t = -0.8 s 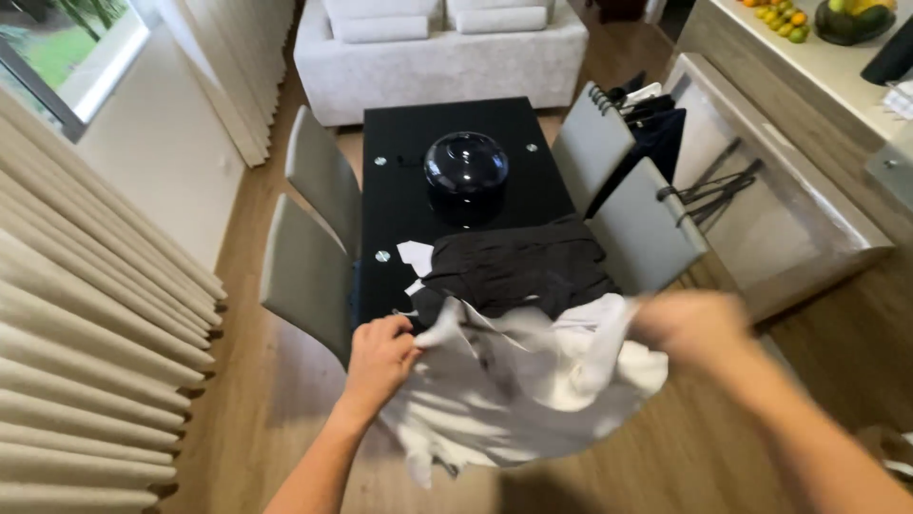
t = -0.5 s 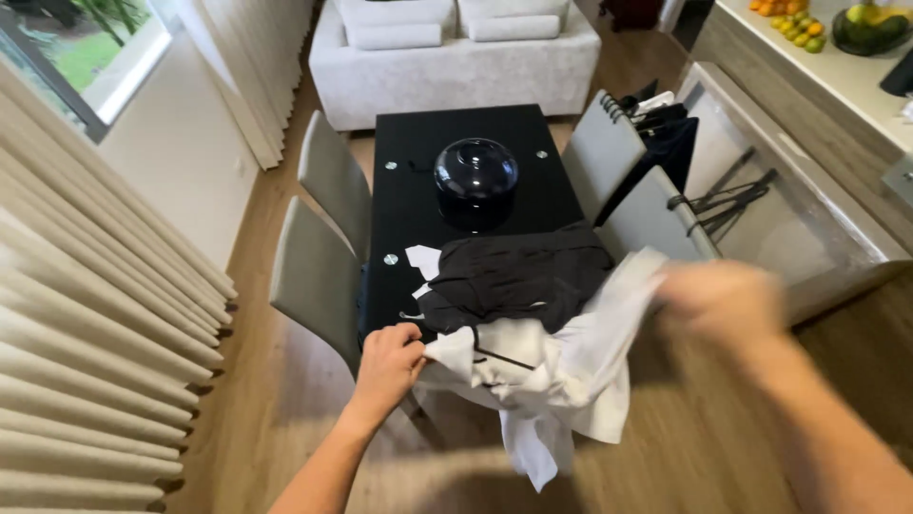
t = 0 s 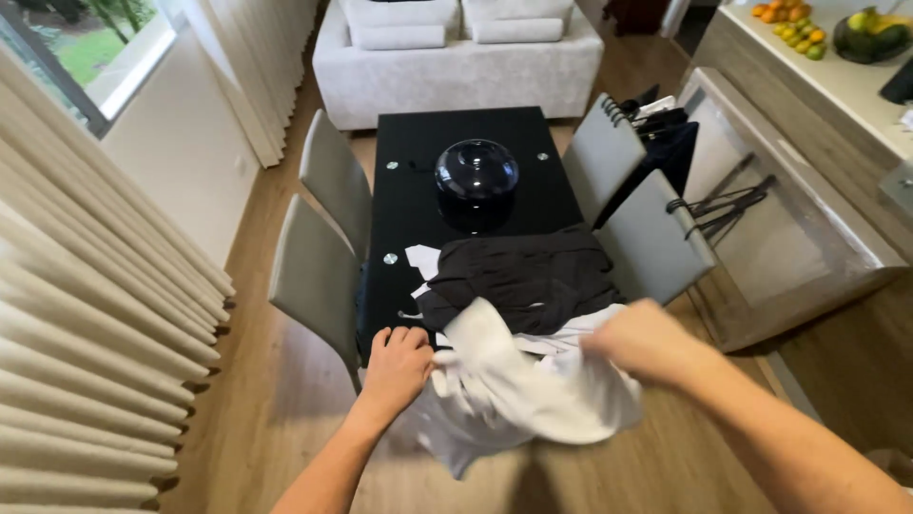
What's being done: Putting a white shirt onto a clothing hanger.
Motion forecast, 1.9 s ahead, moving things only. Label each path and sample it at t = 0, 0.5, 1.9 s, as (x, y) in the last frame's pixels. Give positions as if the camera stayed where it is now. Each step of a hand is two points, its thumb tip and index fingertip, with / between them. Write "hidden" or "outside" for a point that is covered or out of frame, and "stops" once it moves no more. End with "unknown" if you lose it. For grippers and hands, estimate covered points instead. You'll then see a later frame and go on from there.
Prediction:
white shirt: (521, 385) (536, 319) (474, 374)
left hand: (433, 362)/(429, 357) (433, 359)/(424, 356) (366, 366)/(376, 359)
right hand: (610, 317)/(598, 316) (634, 303)/(627, 315) (603, 361)/(606, 359)

